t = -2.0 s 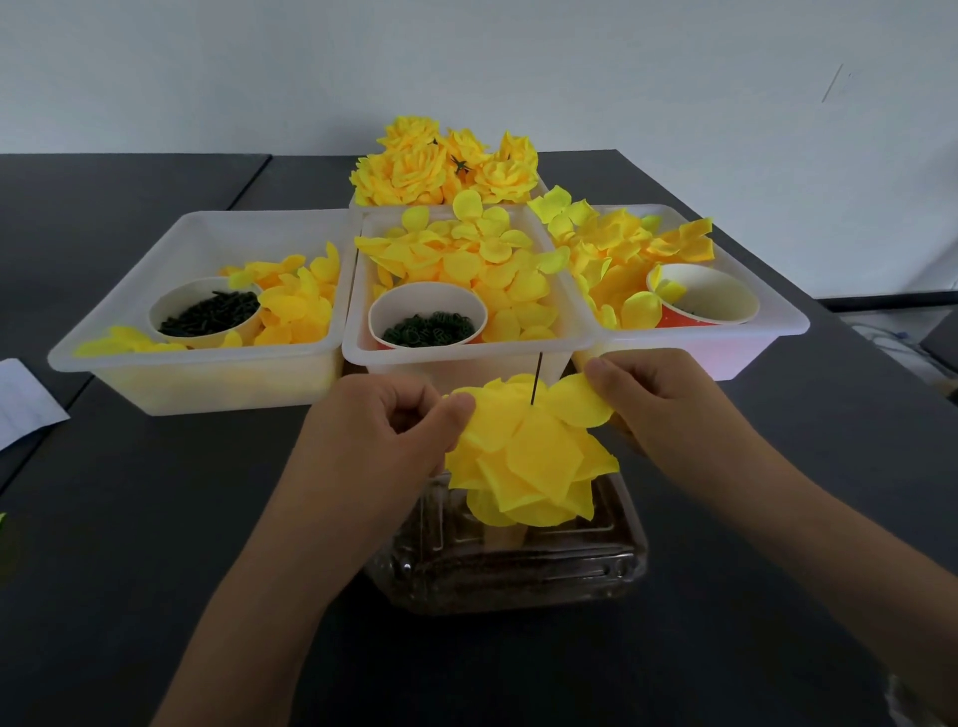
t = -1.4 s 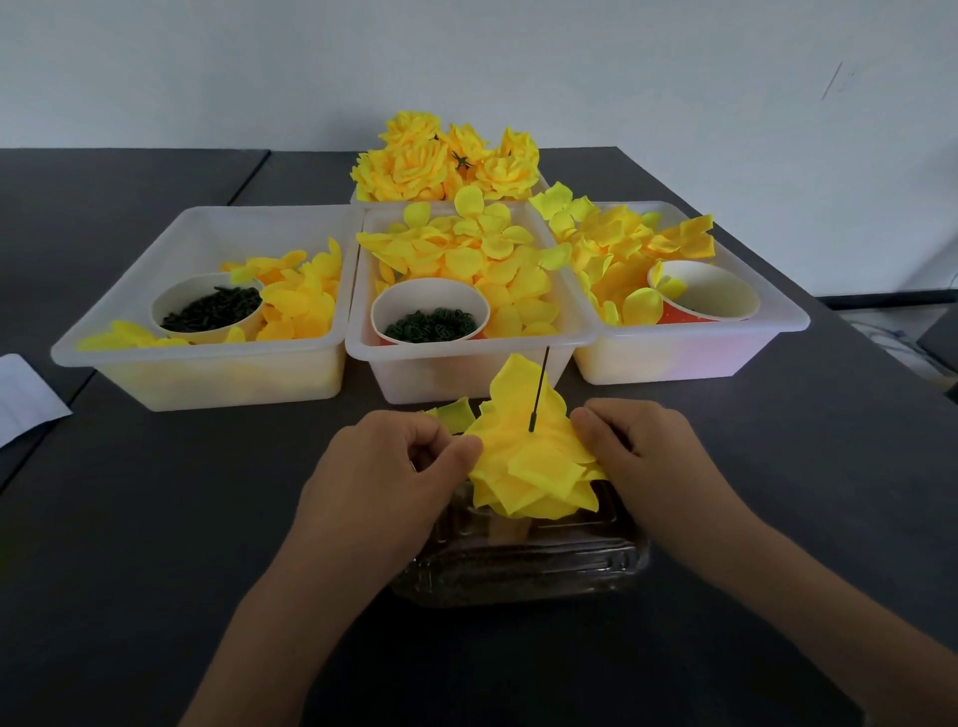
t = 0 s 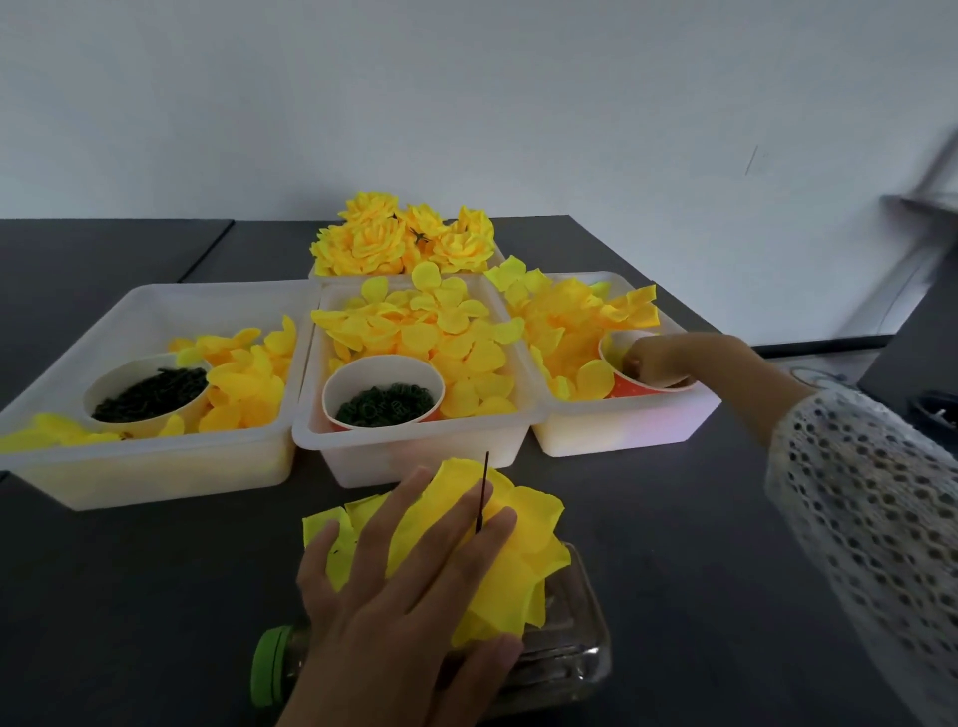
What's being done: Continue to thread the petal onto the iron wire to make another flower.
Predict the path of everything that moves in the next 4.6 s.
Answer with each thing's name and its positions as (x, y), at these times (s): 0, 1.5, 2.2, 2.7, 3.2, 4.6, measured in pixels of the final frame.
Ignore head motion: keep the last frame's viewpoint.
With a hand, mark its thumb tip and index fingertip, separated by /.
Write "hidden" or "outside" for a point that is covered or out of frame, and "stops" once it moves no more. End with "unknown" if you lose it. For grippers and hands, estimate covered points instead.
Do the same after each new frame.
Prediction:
yellow fabric flower: (494, 552) (494, 560) (497, 565) (494, 565) (486, 584) (493, 576)
green star-shaped calyx: hidden (471, 431) (478, 475) (489, 533) (484, 533) (480, 525)
left hand: (522, 604)/(507, 520) (522, 617)/(519, 518) (518, 606)/(513, 512) (519, 612)/(516, 523) (513, 610)/(516, 518) (513, 625)/(518, 524)
right hand: (630, 373)/(625, 378) (485, 415)/(474, 421) (488, 458)/(492, 467) (491, 469)/(497, 442) (479, 557)/(486, 522) (461, 511)/(474, 516)

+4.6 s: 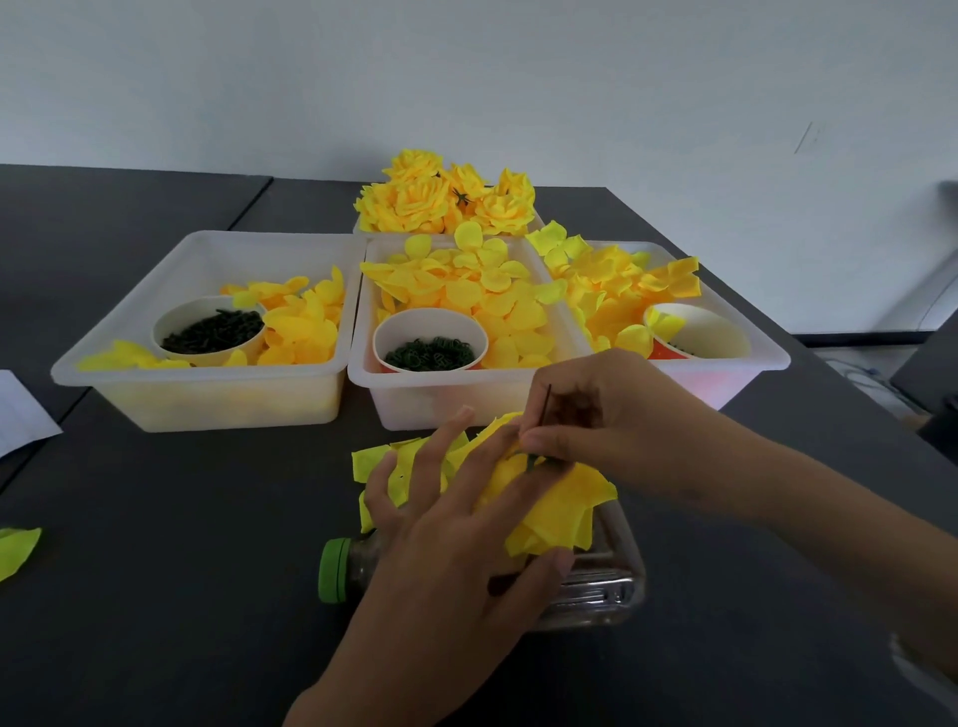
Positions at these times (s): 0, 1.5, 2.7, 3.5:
yellow fabric flower: (546, 498) (533, 489) (534, 471) (530, 489)
left hand: (565, 539)/(570, 455) (511, 488)/(517, 425) (534, 480)/(530, 467) (529, 512)/(531, 454)
right hand: (517, 440)/(530, 445) (495, 435)/(534, 446) (543, 458)/(524, 470) (546, 488)/(542, 490)

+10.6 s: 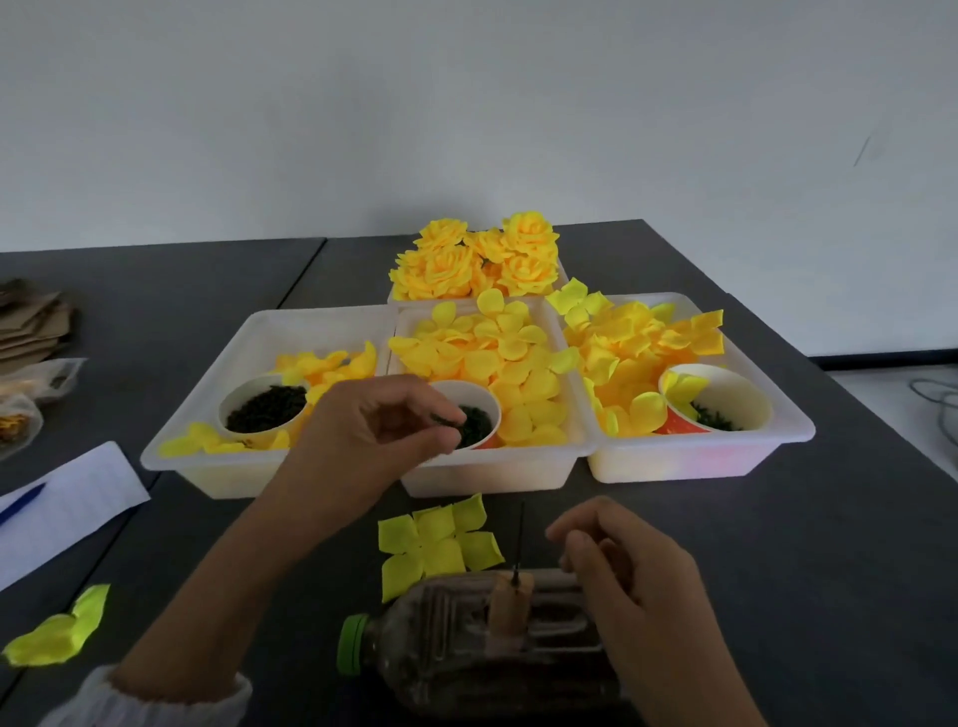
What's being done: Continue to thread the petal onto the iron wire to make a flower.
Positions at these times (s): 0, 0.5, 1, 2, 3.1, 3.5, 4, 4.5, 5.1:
small dark green plastic core: (446, 424) (521, 511) (523, 526) (518, 522) hidden hidden hidden hidden hidden
small yellow four-lobed petal: hidden hidden hidden hidden hidden hidden (378, 312) (535, 433) (527, 513)
left hand: (456, 437)/(462, 425) (529, 516)/(523, 509) (531, 509)/(521, 505) (541, 506)/(532, 500) (413, 411)/(421, 400) (344, 391)/(337, 391) (349, 319)/(348, 312) (518, 435)/(505, 444) (505, 479)/(520, 463)
right hand: (566, 535)/(546, 550) (520, 541)/(509, 549) (522, 535)/(509, 560) (515, 530)/(504, 562) (590, 563)/(569, 552) (596, 572)/(569, 576) (603, 527)/(572, 527) (532, 424)/(537, 436) (539, 508)/(560, 468)

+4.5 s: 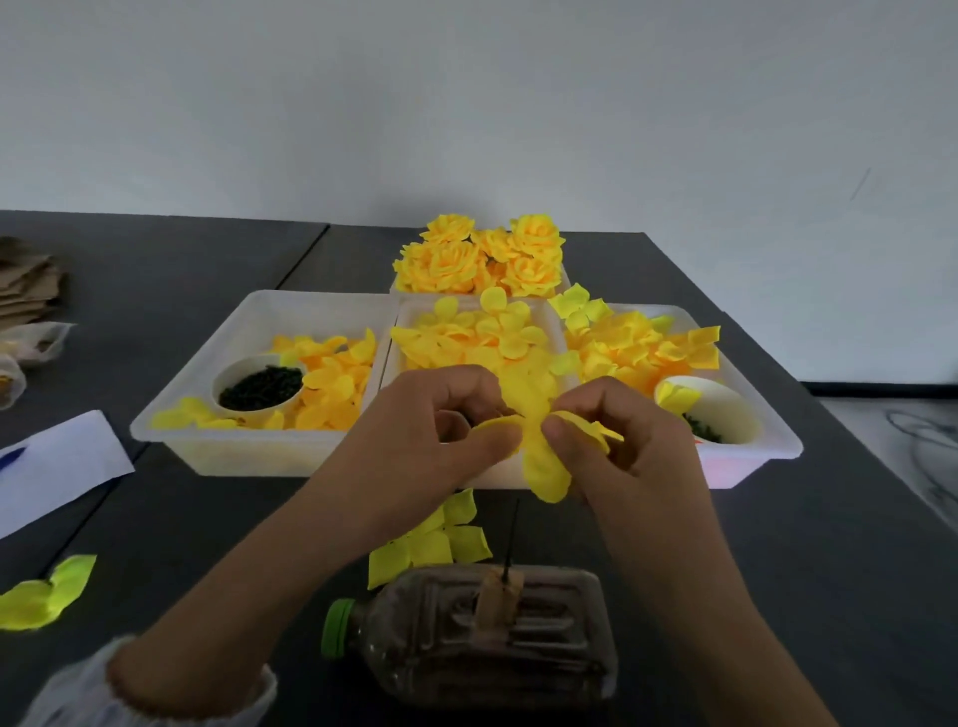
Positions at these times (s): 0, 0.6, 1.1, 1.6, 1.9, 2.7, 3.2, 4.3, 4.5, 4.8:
small yellow four-lobed petal: (542, 427) (526, 507) (530, 505) (521, 504) (522, 510) (522, 498) (520, 511) (510, 551) (515, 549) (513, 563)
left hand: (525, 429)/(511, 437) (506, 472)/(522, 458) (493, 492)/(494, 489) (481, 489)/(485, 484) (483, 503)/(489, 496) (478, 484)/(484, 477) (481, 494)/(488, 483) (474, 544)/(490, 524) (482, 544)/(497, 528) (482, 547)/(491, 539)
right hand: (540, 418)/(545, 430) (537, 503)/(562, 465) (550, 490)/(516, 554) (552, 508)/(543, 554) (548, 536)/(547, 580) (560, 517)/(557, 557) (559, 534)/(553, 574) (541, 573)/(543, 615) (543, 571)/(547, 613) (537, 584)/(542, 621)

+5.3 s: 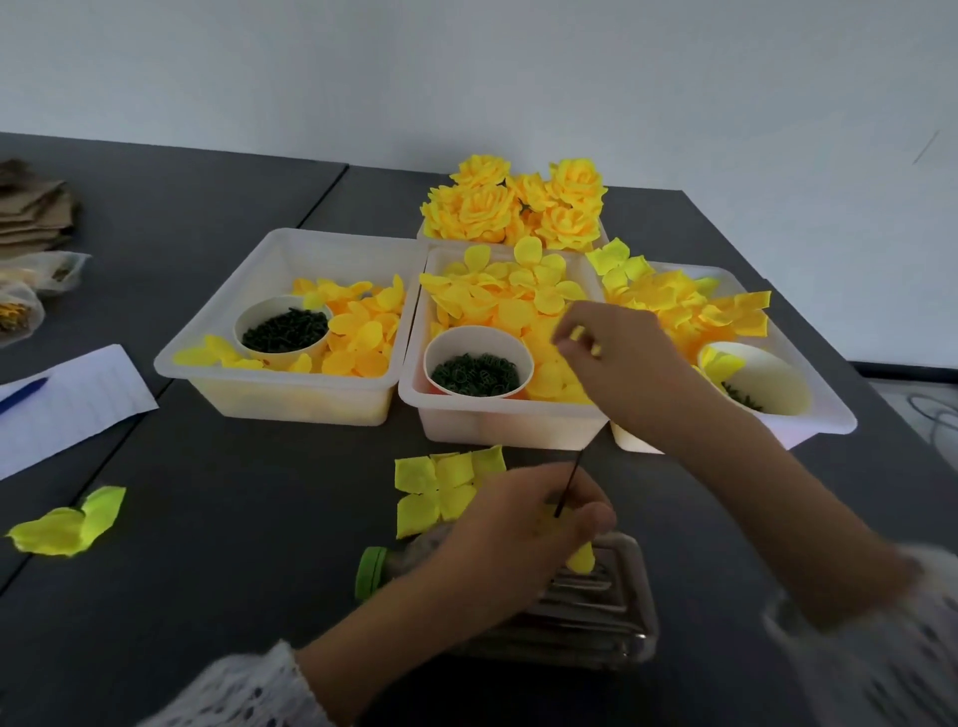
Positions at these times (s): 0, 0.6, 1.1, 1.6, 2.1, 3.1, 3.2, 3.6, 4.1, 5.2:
small yellow four-lobed petal: (575, 546) (559, 530) (559, 529) (559, 527) (560, 525) (559, 528) (559, 529) (562, 532) (557, 533) (554, 535)
small green plastic cap: hidden hidden hidden hidden (538, 349) (576, 458) (580, 456) (559, 514) (556, 509) (553, 525)
left hand: (609, 505)/(613, 521) (617, 509)/(590, 551) (618, 515)/(587, 556) (615, 514)/(586, 558) (616, 511)/(587, 555) (612, 512)/(583, 554) (613, 513)/(584, 554) (616, 524)/(591, 516) (604, 532)/(576, 524) (609, 529)/(581, 533)
right hand: (561, 337)/(554, 342) (465, 381)/(440, 362) (466, 377)/(481, 370) (479, 358)/(484, 357) (523, 336)/(527, 340) (572, 437)/(547, 463) (580, 423)/(543, 450) (546, 506)/(552, 511) (556, 538)/(547, 508) (582, 456)/(555, 452)

